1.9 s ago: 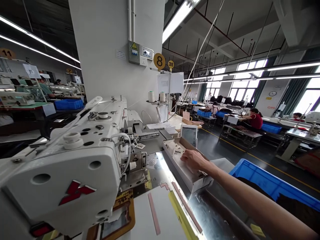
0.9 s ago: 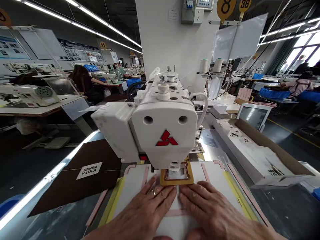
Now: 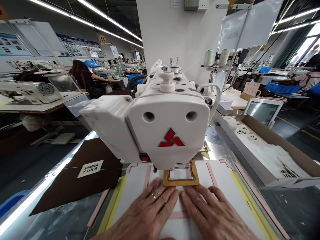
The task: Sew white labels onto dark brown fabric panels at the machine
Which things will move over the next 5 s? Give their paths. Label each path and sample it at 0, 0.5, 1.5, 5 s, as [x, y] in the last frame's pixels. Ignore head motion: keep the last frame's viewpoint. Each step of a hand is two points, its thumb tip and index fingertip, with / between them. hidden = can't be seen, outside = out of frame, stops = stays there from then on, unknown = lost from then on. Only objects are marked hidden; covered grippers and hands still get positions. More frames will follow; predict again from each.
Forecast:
left hand: outside/[184, 193] [177, 237]/[181, 186] [174, 235]/[181, 183] unknown
right hand: outside/[181, 198] outside/[180, 188] [180, 239]/[176, 180] outside

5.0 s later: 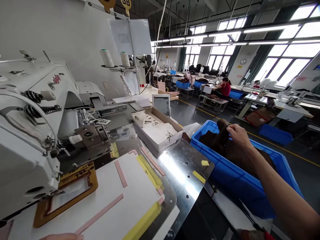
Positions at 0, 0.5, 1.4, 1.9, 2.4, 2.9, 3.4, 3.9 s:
dark brown fabric panel: [221, 137] outside outside outside outside [76, 235] [72, 235] [72, 223]

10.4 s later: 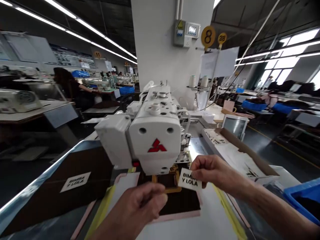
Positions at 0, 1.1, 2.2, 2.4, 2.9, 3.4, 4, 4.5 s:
dark brown fabric panel: [170, 197] [170, 197] [170, 197] [170, 197] [170, 197] [170, 197] [170, 197] [163, 197]
white BIMBA Y LOLA label: [190, 179] [171, 188] [166, 182] [165, 182] [165, 182] [165, 183] [165, 182] [168, 183]
left hand: [168, 196]/[166, 195] [158, 188]/[153, 206] [154, 200]/[161, 190] [154, 200]/[161, 191] [149, 199]/[160, 188] [150, 197]/[160, 188] [149, 198]/[159, 189] [151, 197]/[159, 193]
right hand: [191, 174]/[195, 175] [173, 184]/[175, 186] [174, 176]/[172, 180] [171, 183]/[170, 188] [169, 193]/[166, 191] [169, 193]/[166, 191] [169, 193]/[166, 192] [172, 194]/[170, 192]

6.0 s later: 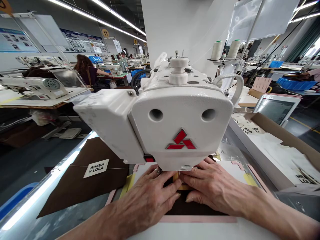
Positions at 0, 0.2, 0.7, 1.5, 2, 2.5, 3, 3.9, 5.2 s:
left hand: [175, 193]/[183, 183] [176, 196]/[184, 184] [173, 197]/[183, 183] [173, 199]/[183, 178] [175, 199]/[185, 183] [170, 198]/[181, 183] [175, 200]/[184, 181] [178, 199]/[184, 183] [165, 196]/[172, 186]
right hand: [184, 200]/[180, 182] [184, 202]/[181, 183] [187, 207]/[182, 188] [191, 204]/[187, 187] [188, 205]/[183, 186] [188, 209]/[184, 187] [189, 208]/[186, 189] [189, 207]/[184, 183] [189, 205]/[184, 186]

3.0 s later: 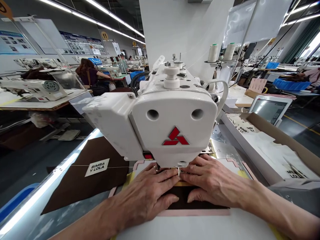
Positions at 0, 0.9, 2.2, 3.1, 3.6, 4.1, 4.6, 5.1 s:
left hand: [173, 196]/[181, 178] [175, 195]/[181, 180] [163, 192]/[170, 182] [162, 191]/[170, 183] [163, 191]/[171, 182] [163, 190]/[170, 183] [164, 191]/[171, 182] [165, 194]/[172, 184]
right hand: [186, 203]/[183, 185] [186, 201]/[181, 180] [186, 200]/[181, 183] [186, 196]/[181, 183] stops

